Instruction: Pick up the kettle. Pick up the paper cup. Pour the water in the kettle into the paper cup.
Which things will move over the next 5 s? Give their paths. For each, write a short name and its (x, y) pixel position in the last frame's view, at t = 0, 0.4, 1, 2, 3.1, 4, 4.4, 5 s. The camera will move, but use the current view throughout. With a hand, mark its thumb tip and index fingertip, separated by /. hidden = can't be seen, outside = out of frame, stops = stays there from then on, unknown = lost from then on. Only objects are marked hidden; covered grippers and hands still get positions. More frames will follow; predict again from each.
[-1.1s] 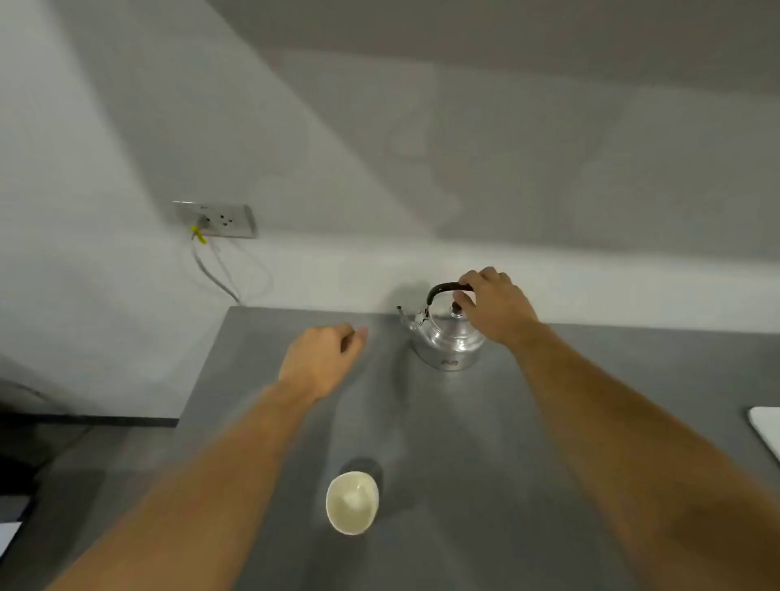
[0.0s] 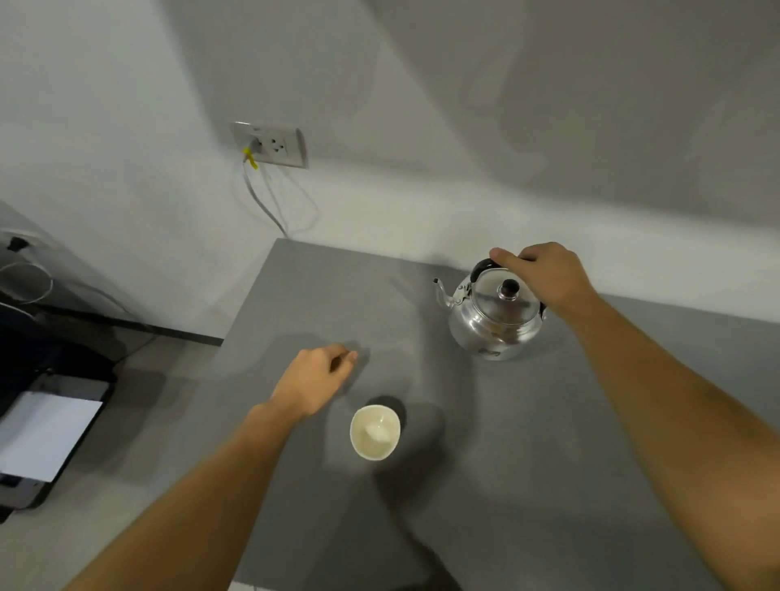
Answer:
silver metal kettle: (495, 312) (489, 359) (485, 433) (458, 449) (467, 440) stops
left hand: (352, 353)/(341, 374) (333, 422)/(348, 402) (386, 474)/(378, 413) (385, 462)/(379, 415) (390, 460)/(380, 411) stops
right hand: (494, 249)/(526, 283) (488, 292)/(523, 328) (464, 366)/(509, 395) (388, 394)/(440, 413) (383, 387)/(428, 401) (381, 386)/(419, 397) stops

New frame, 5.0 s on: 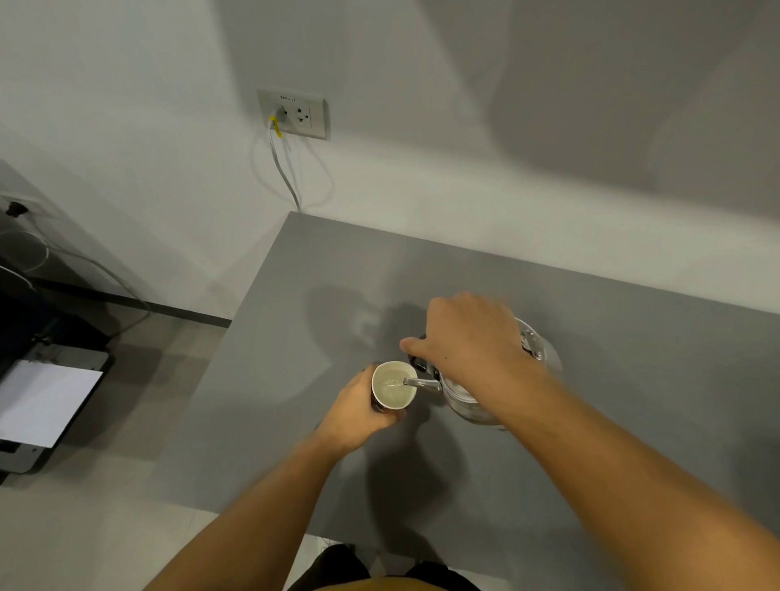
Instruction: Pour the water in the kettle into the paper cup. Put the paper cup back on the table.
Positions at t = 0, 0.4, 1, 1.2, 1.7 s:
silver metal kettle: (495, 377) (491, 388) (501, 401) (509, 392) (516, 312)
left hand: (407, 414)/(398, 371) (406, 415)/(398, 372) (416, 409)/(390, 360) (394, 355)/(393, 360) (401, 301)/(398, 308)
right hand: (405, 334)/(443, 338) (429, 338)/(477, 350) (476, 342)/(533, 369) (490, 332)/(549, 359) (533, 241)/(545, 282)

